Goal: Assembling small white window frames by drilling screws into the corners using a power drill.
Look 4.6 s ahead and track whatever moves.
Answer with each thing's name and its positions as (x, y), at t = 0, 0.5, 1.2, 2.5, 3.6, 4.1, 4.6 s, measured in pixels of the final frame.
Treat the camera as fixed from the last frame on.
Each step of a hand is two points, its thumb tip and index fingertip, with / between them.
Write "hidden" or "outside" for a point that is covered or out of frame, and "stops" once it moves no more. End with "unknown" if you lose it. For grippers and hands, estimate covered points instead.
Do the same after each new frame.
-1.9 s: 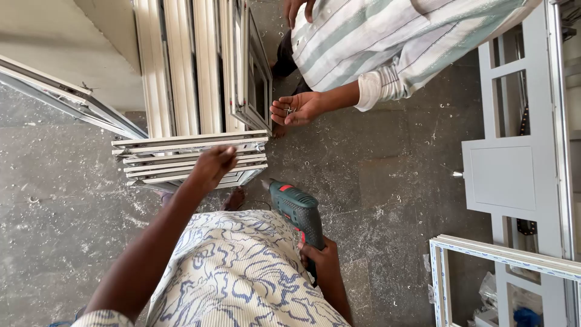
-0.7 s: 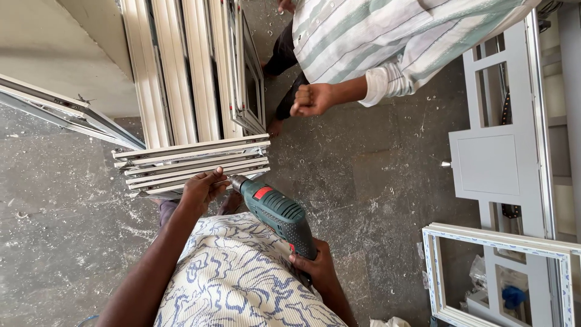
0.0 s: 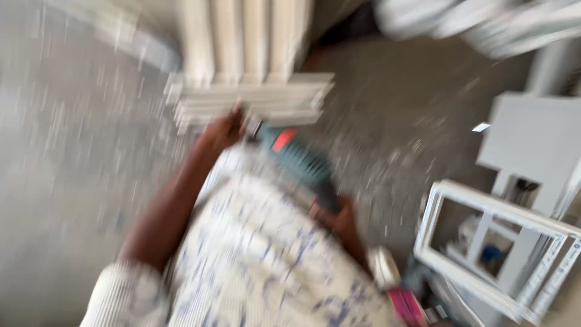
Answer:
green power drill: (300, 159) (281, 170) (267, 136) (269, 121) (293, 144) (255, 122) (258, 120)
small metal screw: (247, 119) (239, 135) (238, 119) (236, 119) hidden hidden hidden
left hand: (237, 102)/(237, 113) (233, 127)/(241, 138) (234, 118)/(242, 116) (235, 120)/(241, 117) (242, 119)/(232, 112) (210, 111)/(201, 119) (219, 108)/(208, 117)
right hand: (315, 211)/(318, 208) (304, 210)/(308, 196) (288, 178)/(294, 171) (292, 157)/(297, 157) (294, 169)/(302, 164) (273, 152)/(281, 158) (278, 152)/(284, 158)

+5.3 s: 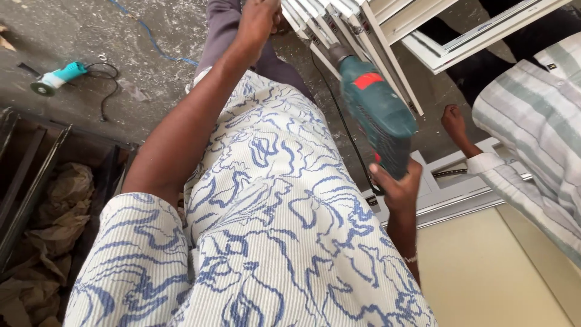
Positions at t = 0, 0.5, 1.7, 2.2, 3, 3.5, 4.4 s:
green power drill: (378, 107) (380, 126) (372, 110) (366, 94) (358, 95) (330, 95) (386, 179)
left hand: outside/(278, 9) (302, 17)/(309, 17) (323, 35)/(340, 37) (314, 33)/(333, 30) (300, 40)/(315, 5) (288, 34)/(302, 8) (494, 80)/(495, 71)
right hand: (373, 166)/(376, 168) (372, 188)/(372, 177) (365, 171)/(370, 170) (361, 155)/(366, 160) (357, 151)/(359, 150) (341, 144)/(355, 121) (360, 203)/(359, 203)

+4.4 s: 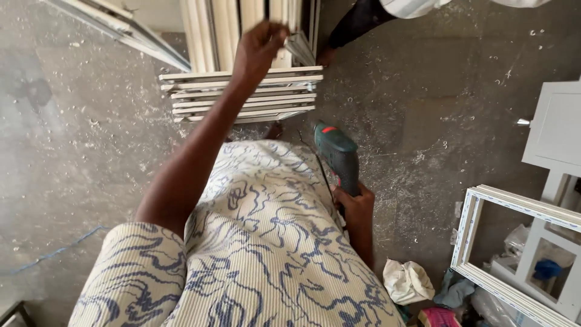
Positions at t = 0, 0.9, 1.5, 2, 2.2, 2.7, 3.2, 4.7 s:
green power drill: (338, 153) (340, 178) (325, 181) (317, 183) (319, 187) (332, 185) (334, 182) (352, 200)
bundle of three white window frames: (245, 107) (233, 106) (172, 180) (102, 155) (108, 137) (112, 143) (145, 145) (197, 102)
pair of white window frames: (241, 81) (241, 81) (241, 81) (241, 81) (241, 81) (241, 81) (241, 81) (180, 78)
left hand: (282, 32)/(285, 28) (225, 120)/(238, 112) (148, 189)/(164, 167) (82, 167)/(103, 145) (72, 150)/(97, 129) (97, 146)/(134, 133) (132, 138)/(157, 133) (200, 100)/(206, 94)
right hand: (334, 189)/(338, 191) (336, 216)/(341, 213) (329, 207)/(332, 205) (317, 208)/(322, 207) (319, 210)/(321, 213) (334, 205)/(334, 202) (335, 203)/(334, 202) (349, 221)/(346, 226)

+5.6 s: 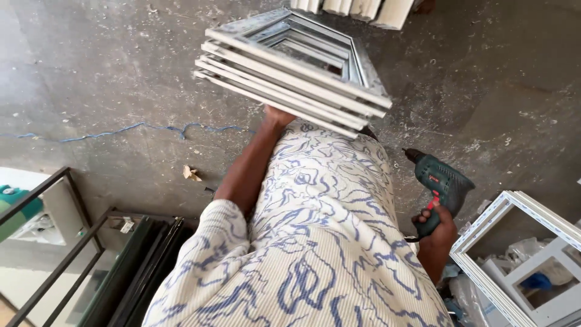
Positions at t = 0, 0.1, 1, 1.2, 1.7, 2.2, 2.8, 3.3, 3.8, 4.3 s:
green power drill: (443, 182) (441, 179) (425, 178) (426, 178) (423, 184) (422, 188) (426, 187) (429, 194) (433, 182) (437, 174)
bundle of three white window frames: (281, 94) (272, 96) (235, 22) outside outside outside outside outside outside outside
pair of white window frames: (298, 64) (288, 68) (263, 1) outside outside outside outside outside outside outside
left hand: (273, 80)/(294, 71) (266, 80)/(289, 71) (202, 26)/(235, 14) outside outside outside outside outside (234, 55)/(243, 53) (355, 41)/(355, 39)
right hand: (439, 206)/(435, 206) (437, 202)/(432, 200) (421, 201)/(418, 201) (421, 202)/(418, 200) (418, 207)/(415, 207) (415, 211)/(412, 211) (419, 211)/(412, 212) (423, 218)/(418, 219) (423, 201)/(420, 202) (423, 193)/(423, 195)

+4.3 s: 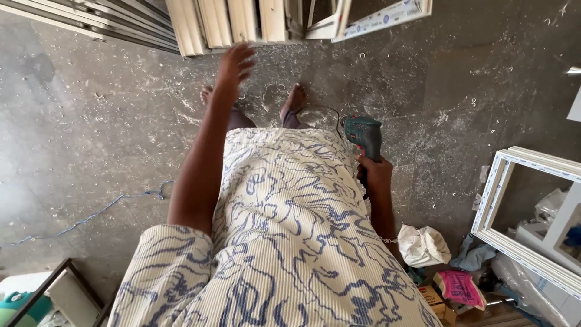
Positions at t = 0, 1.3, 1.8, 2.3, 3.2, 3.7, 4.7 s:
green power drill: (364, 136) (375, 139) (372, 137) (365, 125) (356, 109) (356, 112) (356, 116)
single white window frame: hidden (268, 73) (267, 47) (258, 51) (243, 74) (251, 56) (256, 60)
left hand: (242, 45)/(247, 44) (236, 79)/(247, 73) (232, 45)/(244, 42) (255, 63)/(256, 33) (245, 64)/(253, 64) (264, 57)/(273, 33) (316, 50)/(317, 48)
right hand: (358, 158)/(361, 160) (369, 158)/(370, 161) (367, 160)/(368, 162) (361, 146)/(362, 151) (354, 132)/(354, 131) (355, 134)/(356, 139) (352, 138)/(354, 142)

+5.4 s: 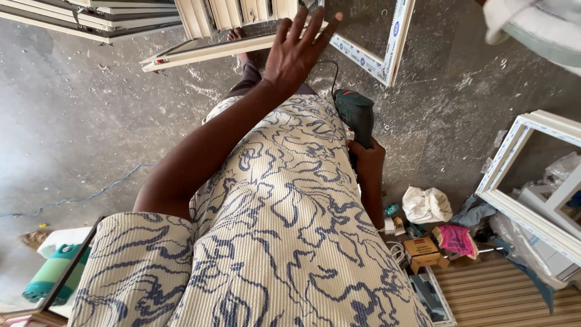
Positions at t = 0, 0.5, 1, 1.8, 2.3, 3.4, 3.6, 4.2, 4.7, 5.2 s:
green power drill: (355, 114) (358, 113) (351, 111) (356, 116) (360, 115) (361, 121) (365, 122) (369, 126) (370, 132) (371, 125)
small metal screw: hidden hidden hidden hidden hidden hidden hidden (304, 47) (304, 55) (322, 58)
left hand: (308, 50)/(335, 19) (328, 41)/(356, 11) (342, 4)/(358, 6) (364, 18)/(369, 16) (386, 9)/(381, 3) (300, 19)/(305, 19) (283, 31)/(290, 29) (296, 37)/(300, 39) (299, 47)/(302, 49) (319, 53)/(331, 60)
right hand: (349, 142)/(352, 145) (354, 145)/(356, 147) (348, 145)/(353, 148) (350, 152)/(353, 152) (352, 151)/(353, 149) (357, 164)/(358, 167) (359, 179)/(362, 181) (363, 190)/(375, 176) (365, 193)/(370, 185) (360, 189)/(367, 183)

